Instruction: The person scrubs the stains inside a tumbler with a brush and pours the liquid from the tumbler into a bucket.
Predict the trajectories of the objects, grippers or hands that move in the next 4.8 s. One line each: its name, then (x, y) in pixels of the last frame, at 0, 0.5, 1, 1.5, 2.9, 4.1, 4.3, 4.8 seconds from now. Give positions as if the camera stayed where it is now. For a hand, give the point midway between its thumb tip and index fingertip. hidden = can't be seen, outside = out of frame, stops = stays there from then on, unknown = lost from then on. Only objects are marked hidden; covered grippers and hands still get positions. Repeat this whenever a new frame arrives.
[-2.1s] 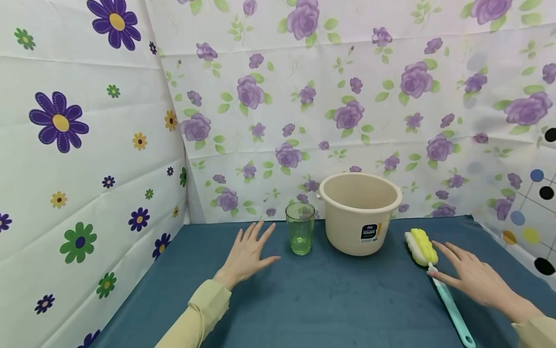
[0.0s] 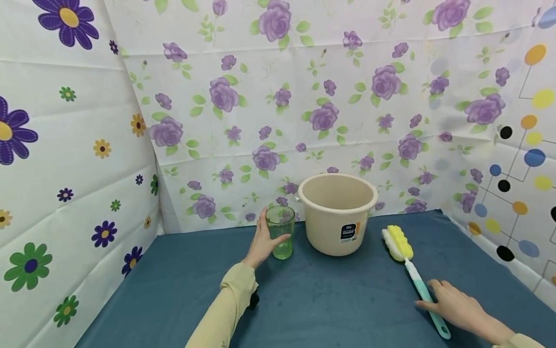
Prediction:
green transparent tumbler: (281, 232) (281, 232) (278, 235) (271, 242) (254, 264) (243, 273) stops
yellow sponge brush with teal handle: (415, 276) (416, 276) (419, 270) (423, 261) (431, 260) (383, 261) (373, 256) (360, 251)
left hand: (274, 218) (275, 218) (272, 220) (266, 226) (248, 248) (236, 256) stops
right hand: (414, 294) (416, 300) (426, 290) (434, 277) (459, 270) (413, 261) (403, 256) (389, 250)

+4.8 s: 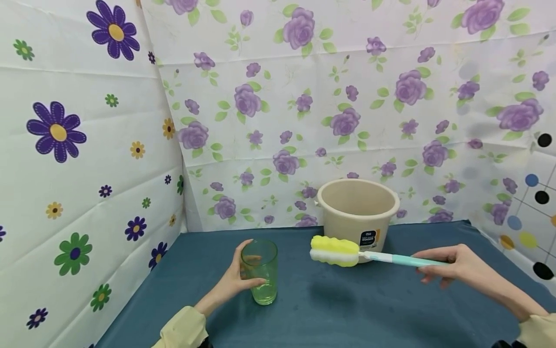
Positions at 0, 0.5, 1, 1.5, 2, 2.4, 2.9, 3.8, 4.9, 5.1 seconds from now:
green transparent tumbler: (261, 272) (259, 275) (258, 275) (265, 276) (274, 278) (276, 280) (276, 282) stops
yellow sponge brush with teal handle: (381, 257) (379, 255) (378, 255) (382, 257) (375, 263) (362, 267) (346, 271) (336, 274) (324, 278) (321, 277)
left hand: (255, 256) (257, 256) (260, 258) (272, 264) (281, 269) (284, 272) (286, 274) stops
right hand: (411, 257) (409, 256) (409, 255) (414, 255) (409, 259) (393, 264) (377, 266) (366, 267) (350, 271) (348, 270)

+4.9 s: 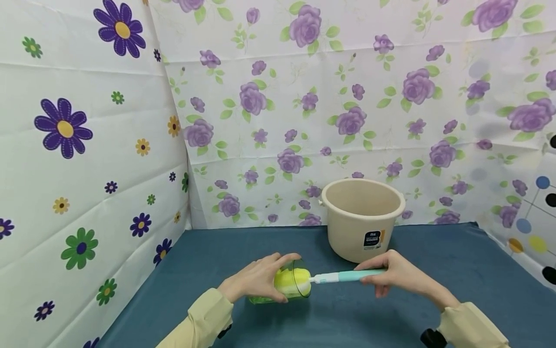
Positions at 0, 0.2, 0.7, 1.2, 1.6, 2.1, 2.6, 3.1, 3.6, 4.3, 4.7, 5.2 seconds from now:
yellow sponge brush with teal handle: (327, 278) (324, 277) (319, 281) (315, 278) (316, 279) (320, 277) (320, 274) (320, 278) (322, 273) stops
right hand: (354, 272) (351, 270) (346, 273) (341, 271) (343, 271) (345, 270) (346, 266) (345, 269) (348, 265) stops

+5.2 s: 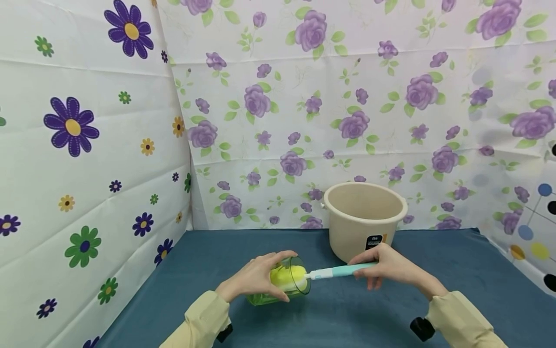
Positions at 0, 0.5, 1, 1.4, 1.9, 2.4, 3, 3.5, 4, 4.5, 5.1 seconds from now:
yellow sponge brush with teal handle: (321, 274) (319, 271) (314, 273) (316, 271) (318, 268) (322, 264) (320, 268) (326, 260) (328, 266) (330, 259) (330, 263)
right hand: (347, 267) (346, 262) (339, 264) (341, 262) (343, 259) (348, 255) (346, 258) (351, 250) (354, 253) stops

